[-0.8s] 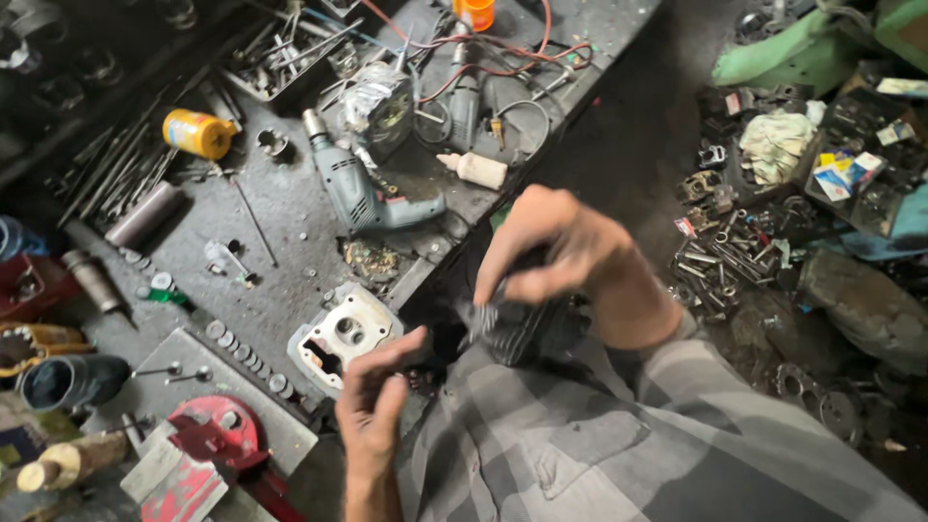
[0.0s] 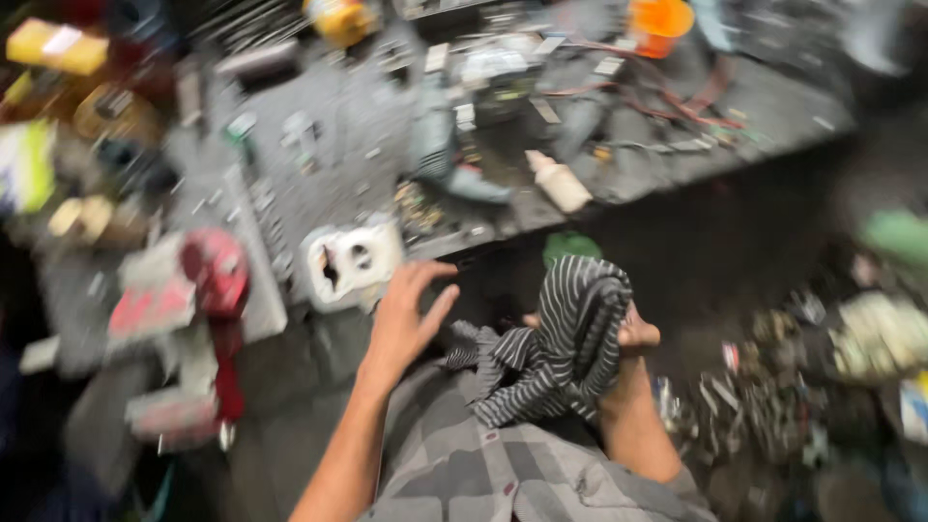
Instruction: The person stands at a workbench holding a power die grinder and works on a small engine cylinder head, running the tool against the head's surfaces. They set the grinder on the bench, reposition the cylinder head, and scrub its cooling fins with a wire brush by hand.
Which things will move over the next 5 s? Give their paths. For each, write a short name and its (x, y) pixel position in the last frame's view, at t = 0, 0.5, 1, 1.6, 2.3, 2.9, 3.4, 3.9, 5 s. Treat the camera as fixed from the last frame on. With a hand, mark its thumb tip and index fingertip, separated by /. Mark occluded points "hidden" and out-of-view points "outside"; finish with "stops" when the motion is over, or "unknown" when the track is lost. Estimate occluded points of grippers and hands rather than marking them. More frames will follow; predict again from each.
dark striped rag: (558, 345) (412, 272) (410, 256) (390, 251) (408, 279) (395, 268) (407, 259) (396, 260) (424, 267)
left hand: (455, 292)/(449, 270) (405, 314)/(325, 282) (409, 316)/(331, 279) (417, 309)/(337, 278) (385, 308)/(331, 285) (379, 306)/(317, 270) (393, 319)/(327, 276) (390, 320)/(320, 274) (429, 340)/(393, 283)
right hand: (610, 338)/(557, 292) (410, 285)/(402, 260) (394, 242)/(382, 223) (426, 261)/(390, 255) (415, 281)/(426, 267) (400, 286)/(389, 264) (416, 284)/(402, 260) (418, 281)/(391, 258) (431, 312)/(404, 268)

